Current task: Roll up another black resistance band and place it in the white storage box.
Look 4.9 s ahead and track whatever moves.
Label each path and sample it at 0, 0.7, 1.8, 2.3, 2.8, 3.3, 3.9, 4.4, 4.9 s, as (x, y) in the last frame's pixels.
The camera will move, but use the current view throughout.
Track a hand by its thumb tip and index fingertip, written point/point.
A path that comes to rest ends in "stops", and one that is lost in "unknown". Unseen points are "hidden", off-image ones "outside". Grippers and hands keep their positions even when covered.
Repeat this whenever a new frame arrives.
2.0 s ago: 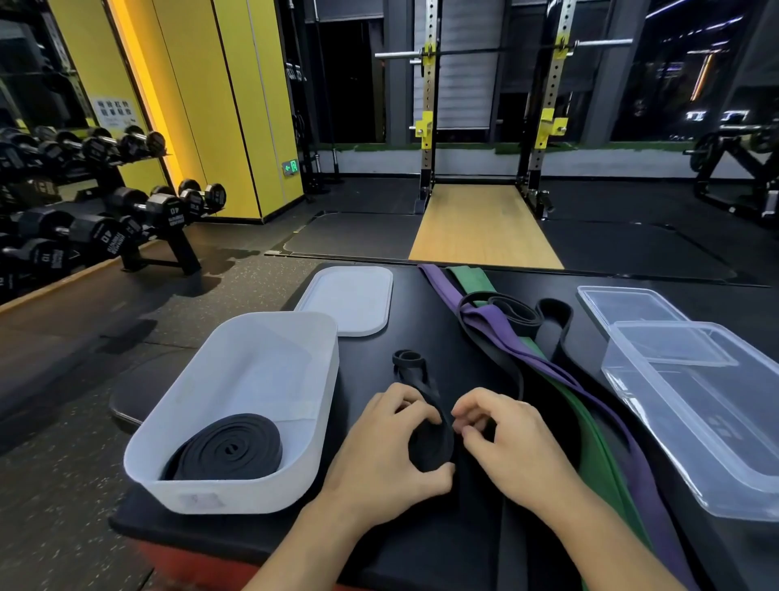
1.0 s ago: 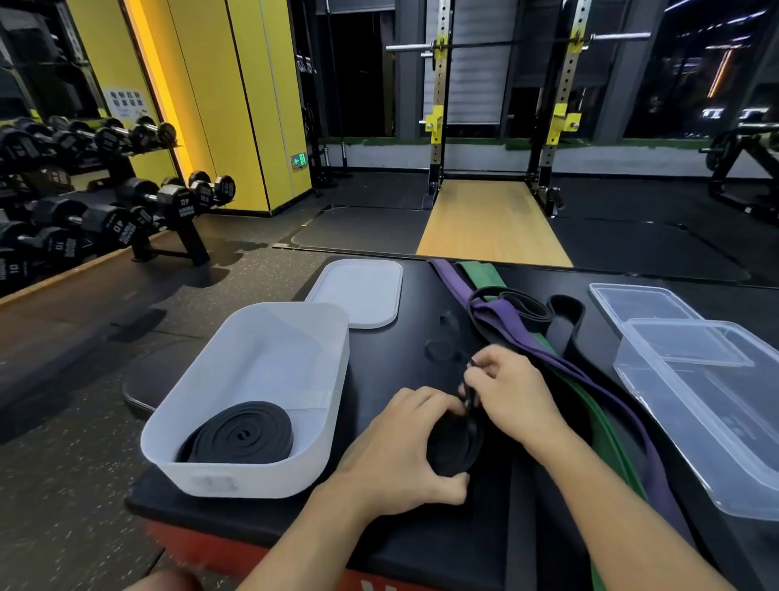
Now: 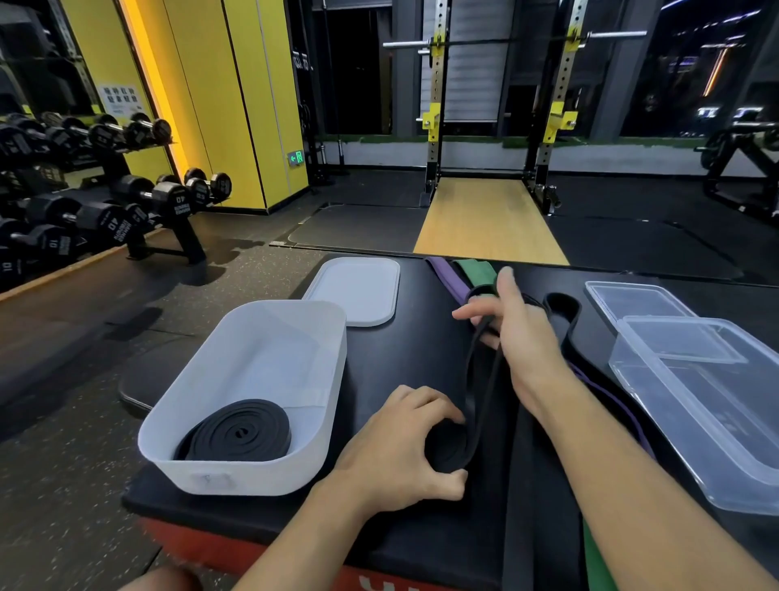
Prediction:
right hand: (502, 268)/(454, 312) (435, 316)/(461, 339) (456, 276)/(463, 247) (480, 423)/(473, 412) (464, 374)/(496, 380) (467, 273)/(491, 308) (467, 302)/(472, 299) (485, 345)/(501, 364) (463, 403)/(454, 396)

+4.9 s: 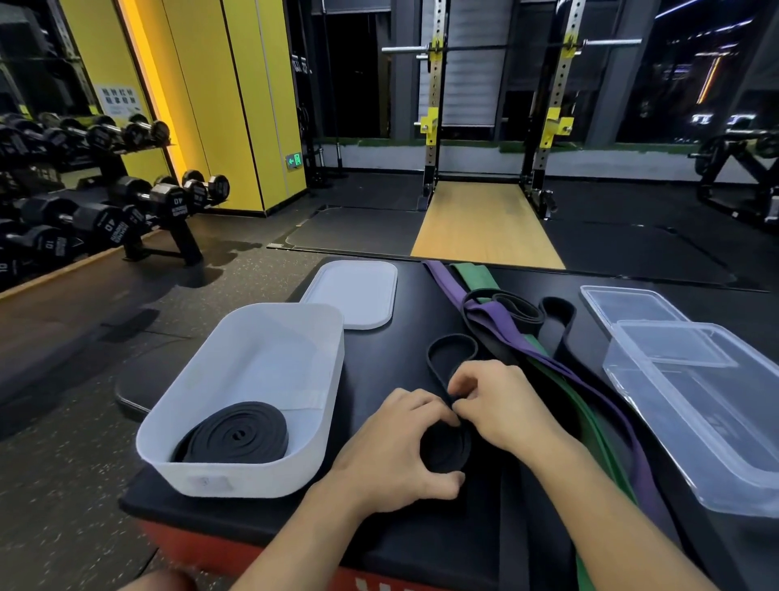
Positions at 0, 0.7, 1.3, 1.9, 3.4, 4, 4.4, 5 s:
thin black resistance band: (447, 441) (441, 439) (436, 424) (442, 429) (453, 432) (454, 425) stops
left hand: (462, 478)/(461, 425) (465, 483)/(459, 385) (481, 499)/(454, 368) (473, 471)/(451, 409) (423, 395)/(417, 406) (412, 396)/(405, 401) (413, 403)/(433, 384) (414, 399)/(424, 397)
right hand: (460, 406)/(451, 398) (452, 435)/(433, 406) (413, 443)/(409, 398) (446, 423)/(450, 381) (455, 477)/(451, 407) (458, 464)/(457, 397) (457, 460)/(456, 376) (442, 452)/(460, 379)

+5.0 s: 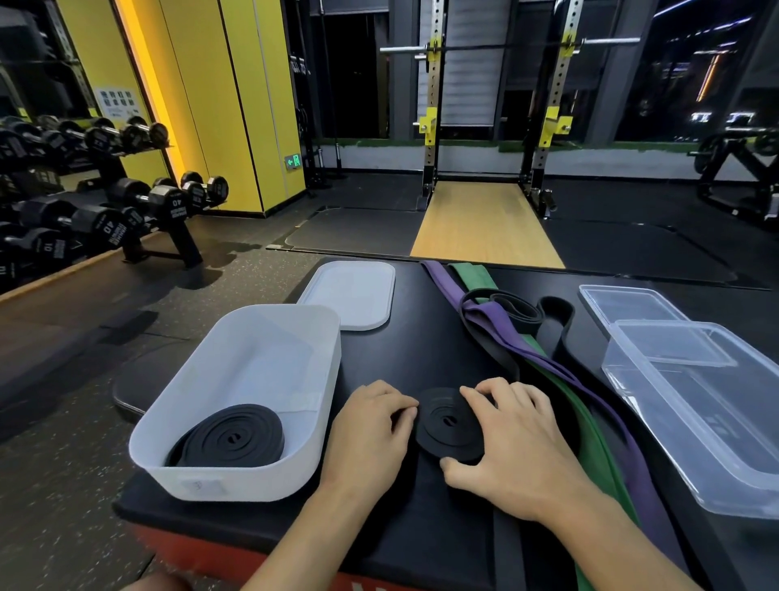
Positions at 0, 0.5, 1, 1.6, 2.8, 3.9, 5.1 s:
thin black resistance band: (448, 423) (446, 422) (445, 424) (447, 427) (448, 426) (449, 427) (291, 354)
left hand: (410, 401)/(420, 399) (416, 407)/(422, 403) (450, 428)/(423, 402) (449, 429)/(429, 388) (476, 460)/(432, 394) (475, 462)/(434, 390) (299, 388)/(275, 356)
right hand: (438, 455)/(456, 380) (436, 462)/(455, 388) (452, 460)/(457, 383) (465, 409)/(462, 398) (449, 395)/(448, 401) (442, 397)/(434, 385) (301, 333)/(293, 328)

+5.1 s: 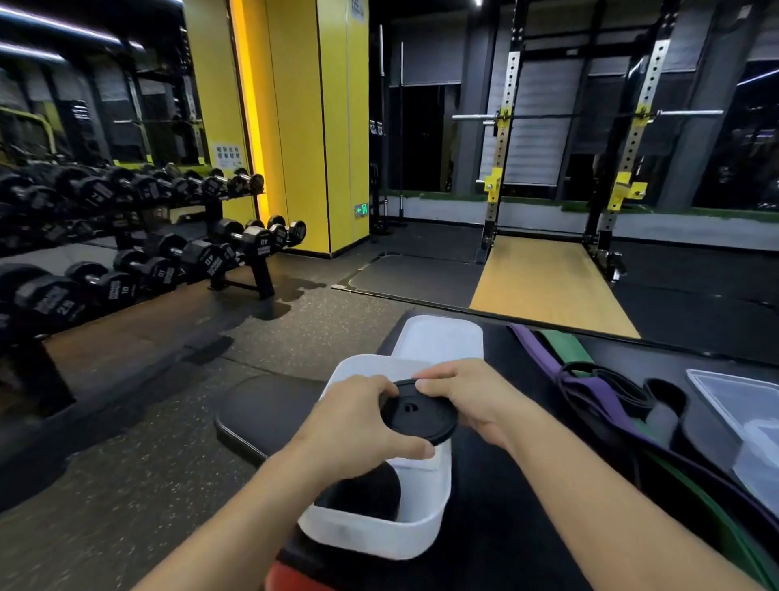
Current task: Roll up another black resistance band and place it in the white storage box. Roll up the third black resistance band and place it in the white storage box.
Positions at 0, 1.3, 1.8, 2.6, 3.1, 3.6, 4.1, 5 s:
thin black resistance band: (416, 412) (385, 418) (387, 417) (383, 409) (383, 404) (396, 411) (381, 419) (381, 419)
left hand: (435, 450)/(407, 413) (409, 444)/(377, 421) (407, 448)/(383, 424) (377, 423)/(375, 411) (395, 430)/(377, 406) (404, 434)/(393, 418) (524, 410)/(511, 395) (601, 478)/(600, 462)
right hand: (419, 390)/(411, 384) (404, 394)/(401, 393) (402, 399)/(402, 391) (390, 410)/(398, 393) (399, 407)/(398, 396) (426, 389)/(418, 379) (567, 437)/(566, 430) (666, 428)/(684, 450)

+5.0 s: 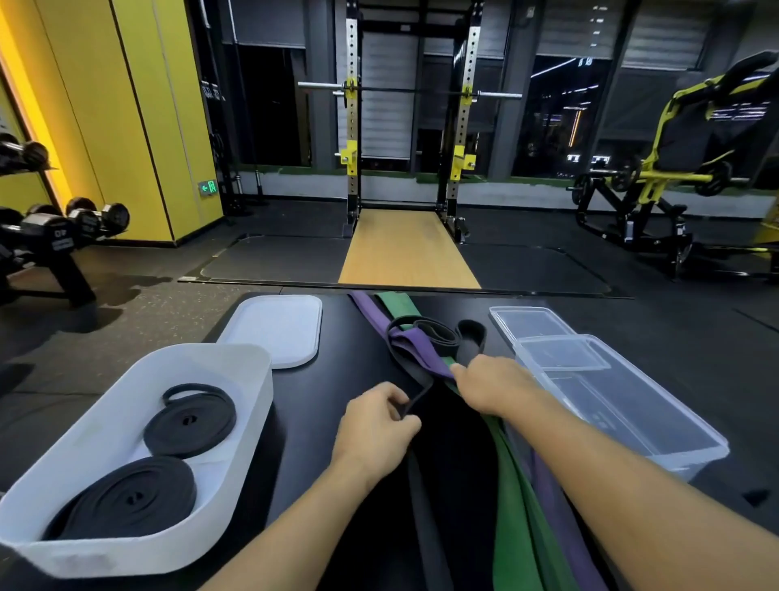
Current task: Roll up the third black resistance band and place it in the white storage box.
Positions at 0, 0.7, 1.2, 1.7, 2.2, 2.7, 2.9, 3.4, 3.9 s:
long black resistance band: (420, 396) (349, 357) (351, 371) (344, 410) (365, 397) (372, 367) (372, 375) (330, 377) (322, 358)
purple resistance band: (438, 363) (424, 383) (404, 385) (404, 385) (404, 385) (404, 385) (404, 385) (427, 461) (431, 378)
left hand: (409, 419)/(409, 404) (328, 384)/(356, 376) (328, 378)/(342, 364) (315, 379)/(327, 352) (327, 378)/(339, 354) (343, 360)/(352, 346) (386, 374)/(365, 377) (310, 380)/(320, 360) (305, 371)/(308, 354)
right hand: (460, 361)/(477, 375) (436, 335)/(433, 315) (372, 386)/(360, 402) (382, 464)/(431, 475) (391, 421)/(392, 437) (359, 312)/(345, 352) (369, 310)/(333, 338) (412, 433)/(417, 436) (442, 346)/(447, 350)

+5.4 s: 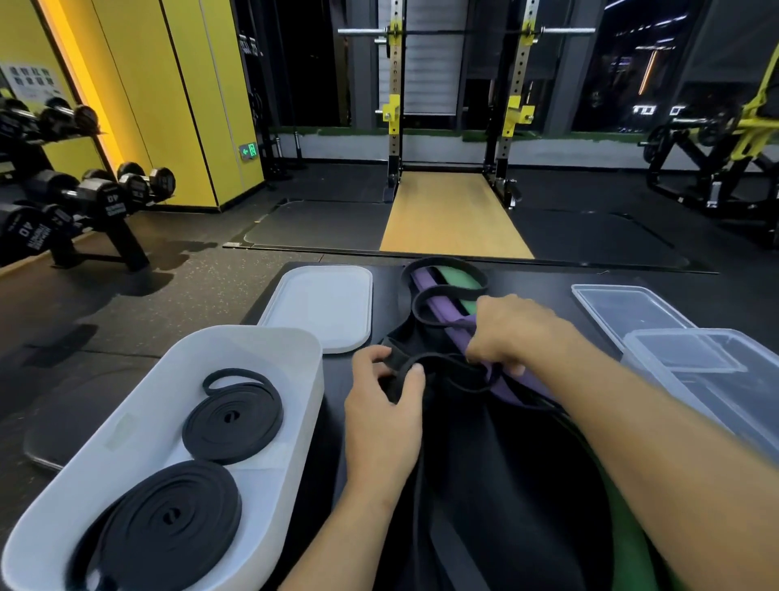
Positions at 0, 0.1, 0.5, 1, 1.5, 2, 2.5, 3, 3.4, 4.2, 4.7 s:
long black resistance band: (426, 363) (428, 361) (429, 344) (413, 362) (421, 388) (437, 396) (422, 401) (417, 393) (408, 388) (435, 418) (449, 442)
purple resistance band: (505, 384) (507, 375) (570, 409) stops
left hand: (418, 366)/(397, 351) (417, 369)/(414, 360) (429, 377)/(416, 407) (408, 387)/(428, 387) (400, 387)/(376, 348) (405, 384)/(402, 360) (389, 389)/(403, 362) (399, 378)/(393, 373) (393, 373)/(392, 370) (420, 398)/(406, 415) (447, 444)/(435, 414)
right hand: (484, 347)/(492, 339) (487, 340)/(496, 337) (465, 274)/(480, 265) (417, 361)/(408, 357) (468, 393)/(481, 386) (479, 396)/(469, 386) (436, 404)/(447, 408) (419, 432)/(423, 425) (421, 399)/(410, 405) (432, 442)/(445, 419) (446, 467)/(462, 445)

